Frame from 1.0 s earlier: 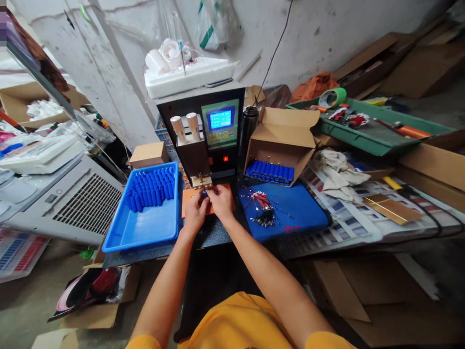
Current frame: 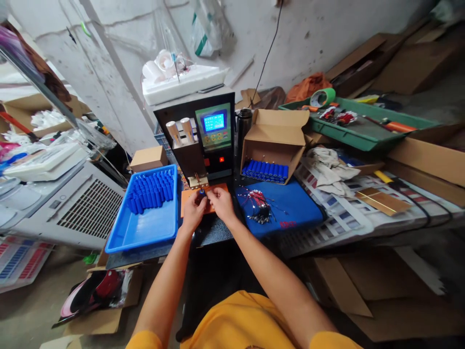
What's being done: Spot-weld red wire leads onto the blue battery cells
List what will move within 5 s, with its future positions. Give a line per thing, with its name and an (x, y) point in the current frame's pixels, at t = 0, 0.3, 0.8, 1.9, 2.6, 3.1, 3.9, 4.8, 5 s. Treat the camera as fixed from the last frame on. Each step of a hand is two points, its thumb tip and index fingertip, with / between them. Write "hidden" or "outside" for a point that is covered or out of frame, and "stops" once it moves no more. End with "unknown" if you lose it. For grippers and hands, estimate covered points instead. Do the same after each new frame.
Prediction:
blue battery cell: (201, 195) (203, 203) (244, 171) hidden hidden hidden hidden hidden hidden
red wire lead: hidden hidden hidden hidden hidden hidden (257, 180) (234, 191) (219, 202)
left hand: (206, 196)/(207, 195) (211, 203)/(208, 197) (247, 171)/(243, 164) (248, 173)/(253, 165) (227, 234)/(227, 229) (226, 231)/(228, 229) (225, 230)/(226, 227) (226, 210)/(226, 207) (220, 205)/(221, 204)

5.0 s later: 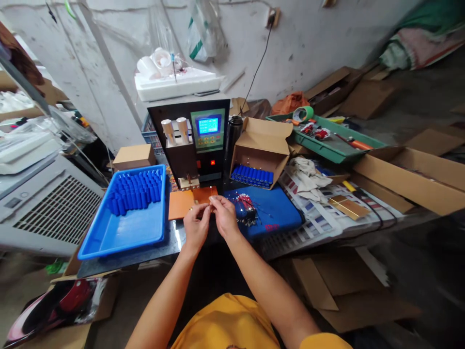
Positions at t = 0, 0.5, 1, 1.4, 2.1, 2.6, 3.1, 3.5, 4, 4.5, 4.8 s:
blue battery cell: hidden hidden hidden hidden (180, 198) (193, 194) stops
red wire lead: (209, 204) (196, 213) (200, 213) (206, 212) (208, 206) (204, 194) (197, 190) stops
left hand: (210, 207)/(211, 206) (196, 214)/(197, 218) (145, 203)/(145, 189) (141, 201)/(143, 190) (185, 199)/(183, 192) (198, 196)/(196, 193) stops
right hand: (211, 197)/(212, 201) (193, 212)/(196, 214) (199, 208)/(202, 213) (201, 209)/(204, 210) (210, 201)/(211, 206) (209, 190)/(208, 194) (199, 188)/(198, 191) (195, 189)/(194, 191) (195, 189)/(194, 192) (194, 189)/(194, 192) (199, 190)/(198, 195)

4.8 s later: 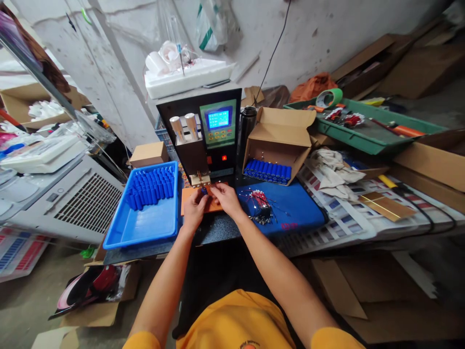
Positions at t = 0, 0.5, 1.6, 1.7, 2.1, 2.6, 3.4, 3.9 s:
red wire lead: (208, 188) (207, 199) (206, 201) (206, 201) (216, 196) hidden hidden hidden
left hand: (207, 195)/(207, 189) (207, 196)/(207, 196) (204, 203)/(205, 208) (203, 203)/(204, 206) (207, 203)/(209, 192) (209, 197)/(207, 198) stops
right hand: (210, 187)/(210, 192) (208, 202)/(208, 208) (206, 199)/(209, 202) (206, 199)/(211, 202) (215, 189)/(220, 197) (217, 186)/(220, 195) (207, 186)/(209, 193) (206, 187)/(206, 191)

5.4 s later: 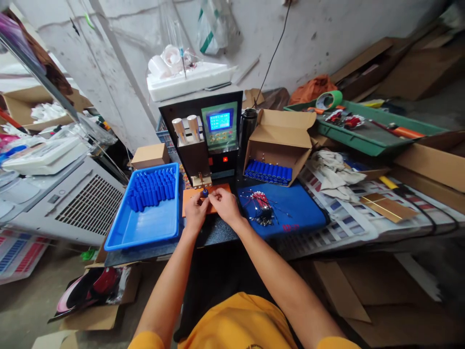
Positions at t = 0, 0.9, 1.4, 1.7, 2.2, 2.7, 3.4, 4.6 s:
blue battery cell: (204, 194) (252, 176) hidden hidden hidden hidden hidden hidden
red wire lead: hidden hidden hidden hidden hidden (268, 175) (218, 201) (209, 204)
left hand: (209, 196)/(209, 195) (216, 205)/(214, 200) (215, 205)/(215, 201) (214, 205)/(214, 202) (214, 205)/(214, 203) (214, 205)/(213, 202) (222, 209)/(220, 207) (210, 206)/(211, 211)
right hand: (210, 193)/(210, 196) (246, 177)/(244, 173) (248, 168)/(246, 164) (269, 176)/(265, 172) (248, 193)/(246, 193) (265, 171)/(265, 172) (217, 194)/(220, 194) (206, 204)/(211, 206)

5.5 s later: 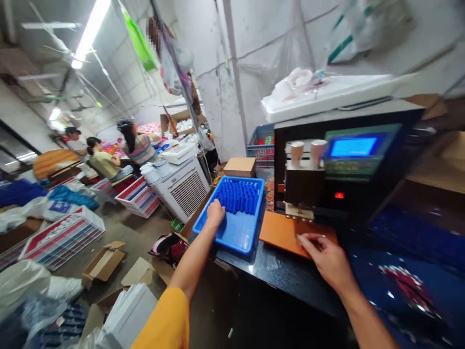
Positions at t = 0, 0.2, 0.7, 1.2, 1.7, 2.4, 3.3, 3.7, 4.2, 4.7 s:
blue battery cell: hidden hidden (257, 218) (287, 232) (289, 230) (289, 230) (289, 229) (293, 233) stops
red wire lead: (299, 238) (294, 235) (304, 236) (311, 237) (299, 228) (293, 225) (295, 228) (298, 232) (301, 237) (296, 245)
left hand: (221, 207)/(218, 204) (221, 206)/(218, 204) (261, 221)/(261, 215) (295, 236)/(297, 235) (293, 236)/(295, 231) (294, 236)/(295, 231) (294, 235)/(293, 229) (290, 234)/(288, 226) (288, 250)/(287, 251) (297, 247)/(295, 249)
right hand: (295, 233)/(298, 238) (295, 232)/(299, 237) (303, 230)/(305, 233) (313, 231)/(312, 237) (301, 225)/(299, 229) (294, 223)/(292, 226) (295, 231)/(297, 237) (296, 232)/(298, 239) (301, 233)/(305, 244) (296, 243)/(298, 249)

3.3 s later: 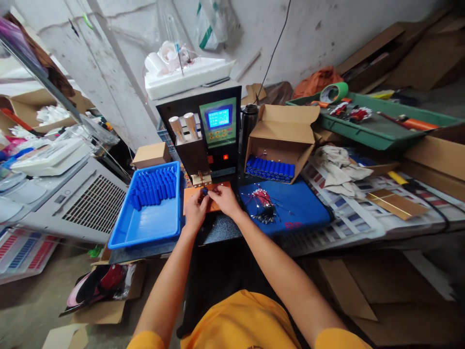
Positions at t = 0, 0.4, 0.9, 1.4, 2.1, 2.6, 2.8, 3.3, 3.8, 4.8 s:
blue battery cell: (204, 192) (206, 193) (208, 194) (208, 194) (211, 202) (205, 194) stops
red wire lead: (208, 189) (210, 191) (212, 194) (209, 201) (218, 199) hidden hidden hidden hidden hidden
left hand: (208, 195)/(208, 191) (204, 196)/(203, 190) (205, 208)/(206, 209) (209, 203)/(210, 205) (210, 206)/(212, 195) (209, 196)/(209, 193) stops
right hand: (208, 191)/(210, 195) (208, 192)/(211, 197) (211, 191)/(215, 198) (207, 200)/(211, 203) (215, 195)/(219, 200) (215, 186)/(220, 193) (213, 185)/(217, 191) (208, 187)/(210, 191) stops

